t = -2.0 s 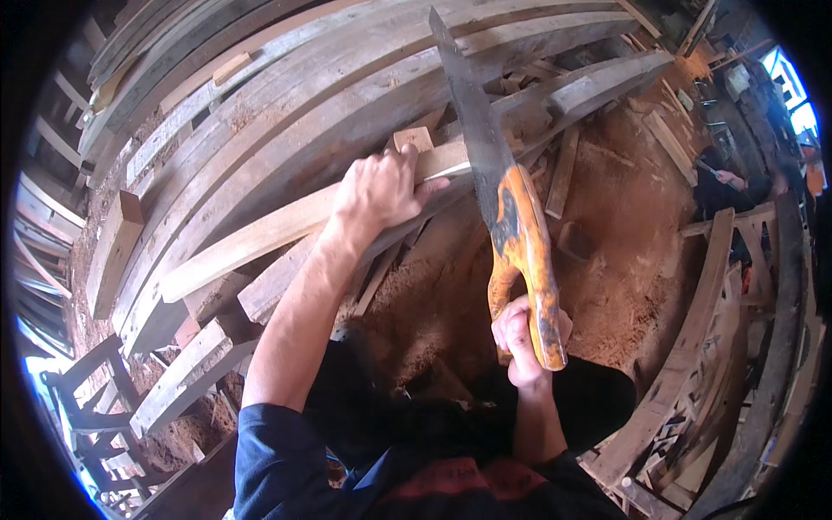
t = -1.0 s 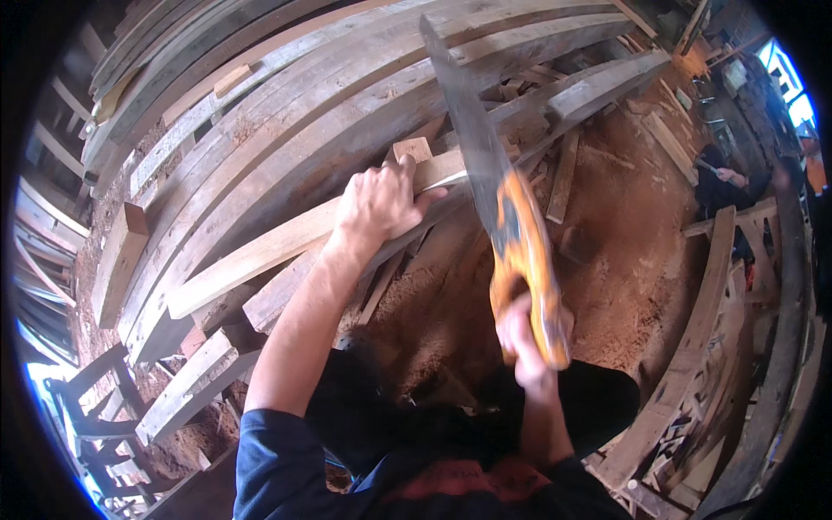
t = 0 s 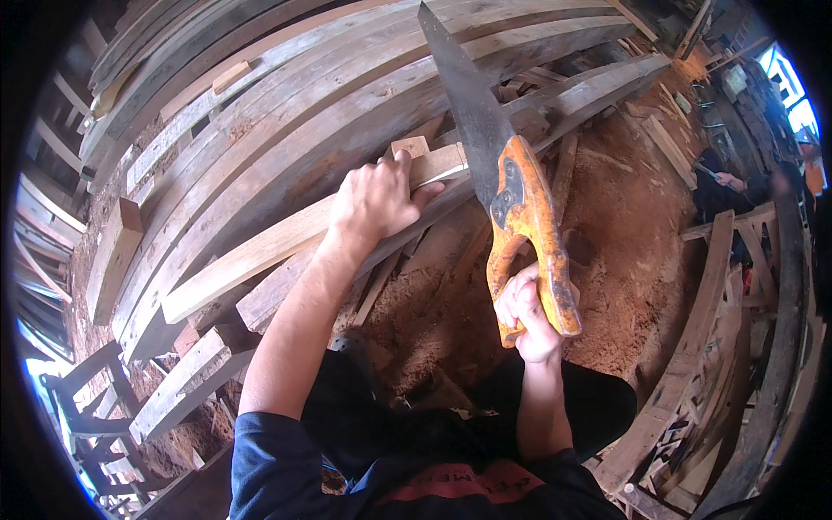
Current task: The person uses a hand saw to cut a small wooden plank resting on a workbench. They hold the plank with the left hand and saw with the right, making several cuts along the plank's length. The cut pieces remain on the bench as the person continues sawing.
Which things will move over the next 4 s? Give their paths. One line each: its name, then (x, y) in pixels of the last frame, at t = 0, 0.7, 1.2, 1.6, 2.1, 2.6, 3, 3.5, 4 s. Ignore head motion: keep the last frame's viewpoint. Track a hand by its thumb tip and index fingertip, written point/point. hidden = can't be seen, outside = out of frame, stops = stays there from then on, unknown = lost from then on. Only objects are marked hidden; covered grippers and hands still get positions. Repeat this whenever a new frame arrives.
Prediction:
hand saw with orange handle: (507, 175) (499, 177) (491, 159) (493, 161) (502, 194) (498, 169) (489, 142) (500, 188) (523, 192)
right hand: (526, 288)/(515, 291) (525, 274)/(520, 287) (489, 272)/(494, 281) (494, 285)/(499, 295) (501, 308)/(505, 315) (491, 289)/(506, 288) (479, 267)/(496, 269) (496, 312)/(509, 308) (528, 307)/(542, 300)

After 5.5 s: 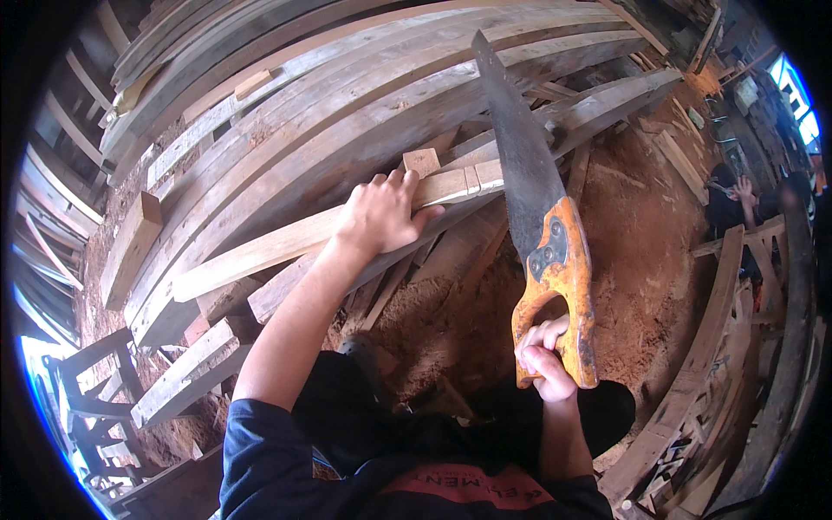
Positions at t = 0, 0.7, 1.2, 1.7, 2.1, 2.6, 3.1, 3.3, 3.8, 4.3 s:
hand saw with orange handle: (543, 218) (503, 206) (499, 203) (495, 203) (499, 209) (493, 203) (473, 166) (491, 206) (504, 225) (484, 171)
left hand: (444, 210)/(404, 178) (440, 198)/(398, 171) (441, 198)/(399, 173) (441, 197)/(398, 174) (444, 199)/(398, 177) (434, 205)/(394, 179) (431, 203)/(393, 179) (429, 199)/(391, 173) (434, 211)/(399, 179) (438, 208)/(401, 180)
right hand: (525, 351)/(545, 343) (492, 336)/(510, 329) (493, 332)/(511, 325) (495, 334)/(513, 326) (506, 320)/(510, 321) (504, 318)/(505, 325) (476, 285)/(486, 296) (485, 334)/(494, 337) (488, 344)/(503, 348) (469, 301)/(489, 298)

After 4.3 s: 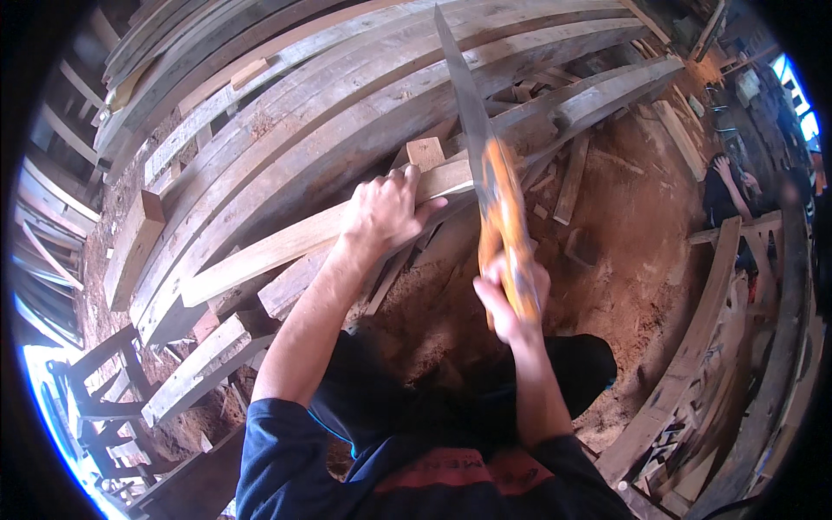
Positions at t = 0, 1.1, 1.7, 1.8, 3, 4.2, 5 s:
hand saw with orange handle: (490, 166) (505, 232) (499, 228) (499, 229) (487, 226) (513, 229) (515, 231)
left hand: (443, 200)/(405, 172) (438, 205)/(406, 173) (437, 208)/(401, 184) (435, 208)/(400, 184) (434, 199)/(404, 182) (444, 218)/(403, 181) (444, 201)/(401, 188)
right hand: (475, 291)/(494, 289) (483, 360)/(499, 355) (487, 359)/(503, 355) (486, 361)/(501, 357) (485, 345)/(501, 348) (494, 360)/(512, 354) (492, 365)/(511, 357)

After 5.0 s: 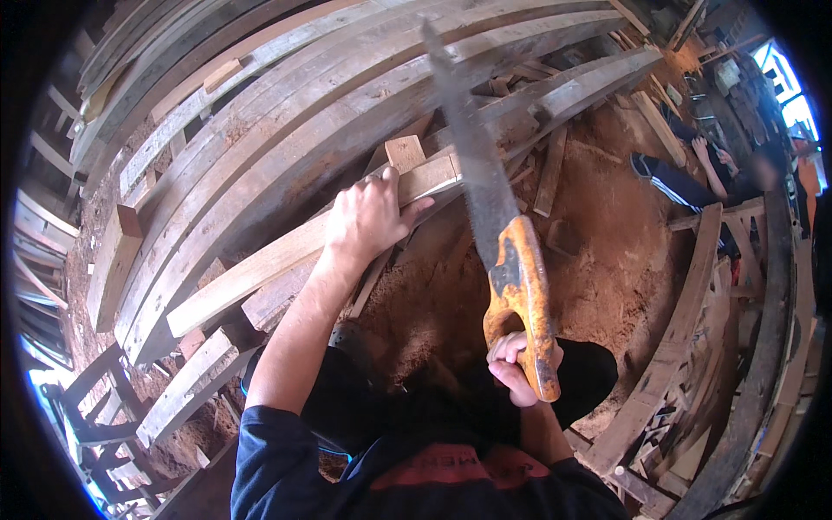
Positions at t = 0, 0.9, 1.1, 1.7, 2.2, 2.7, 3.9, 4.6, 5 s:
hand saw with orange handle: (502, 229) (493, 213) (493, 211) (490, 212) (487, 214) (492, 224) (497, 217) (550, 224) (557, 223)
left hand: (428, 200)/(383, 188) (433, 200)/(385, 186) (432, 200)/(384, 185) (432, 199)/(383, 186) (432, 200)/(385, 181) (432, 202)/(383, 182) (431, 200)/(386, 173) (422, 191)/(388, 172) (424, 204)/(394, 169)
right hand: (485, 364)/(504, 355) (482, 347)/(499, 338) (482, 347)/(498, 336) (481, 348)/(499, 340) (479, 344)/(494, 340) (483, 357)/(501, 350) (492, 348)/(508, 339) (514, 362)/(533, 353) (520, 359)/(540, 351)

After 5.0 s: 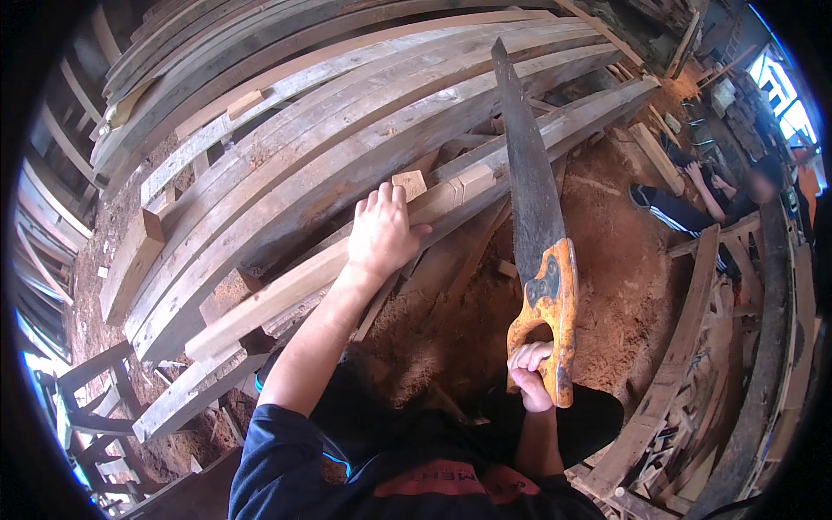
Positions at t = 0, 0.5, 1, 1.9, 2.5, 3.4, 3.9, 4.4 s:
hand saw with orange handle: (542, 244) (504, 236) (511, 230) (504, 229) (500, 230) (515, 232) (497, 230) (503, 234)
pale wooden plank with saw cuts: (338, 261) (340, 272) (341, 250) (341, 249) (341, 249) (337, 234) (337, 234) (342, 242)
left hand: (424, 230)/(398, 198) (423, 227)/(410, 197) (429, 225)/(422, 196) (426, 224)/(419, 194) (427, 224)/(420, 195) (430, 212)/(409, 180) (425, 206)/(401, 189) (433, 217)/(415, 186)
right hand: (510, 371)/(529, 363) (501, 359)/(517, 348) (508, 357)/(523, 346) (501, 353)/(515, 342) (498, 354)/(512, 345) (503, 362)/(518, 350) (488, 359)/(502, 345) (490, 365)/(503, 350)

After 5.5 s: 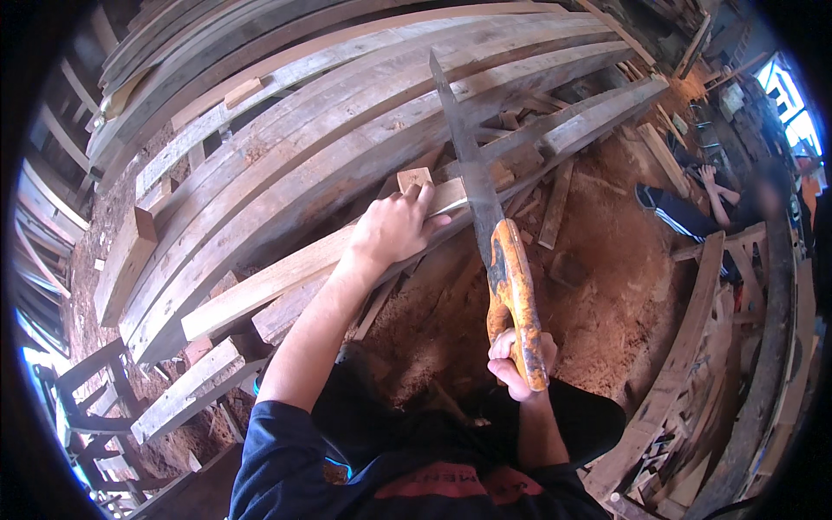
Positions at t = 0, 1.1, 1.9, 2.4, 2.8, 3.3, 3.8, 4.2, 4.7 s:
hand saw with orange handle: (495, 234) (501, 238) (500, 229) (497, 229) (501, 227) (502, 222) (586, 230) (578, 249) (561, 240)
left hand: (446, 218)/(424, 187) (445, 221)/(425, 194) (447, 215)/(423, 191) (444, 215)/(423, 191) (442, 213)/(423, 188) (441, 212)/(421, 186) (449, 221)/(428, 193) (438, 202)/(426, 190) (435, 204)/(416, 182)
right hand: (488, 363)/(502, 355) (485, 363)/(501, 351) (501, 360)/(515, 349) (498, 357)/(510, 346) (500, 352)/(513, 341) (513, 341)/(526, 327) (562, 382)/(585, 365) (568, 373)/(586, 354) (545, 376)/(565, 359)

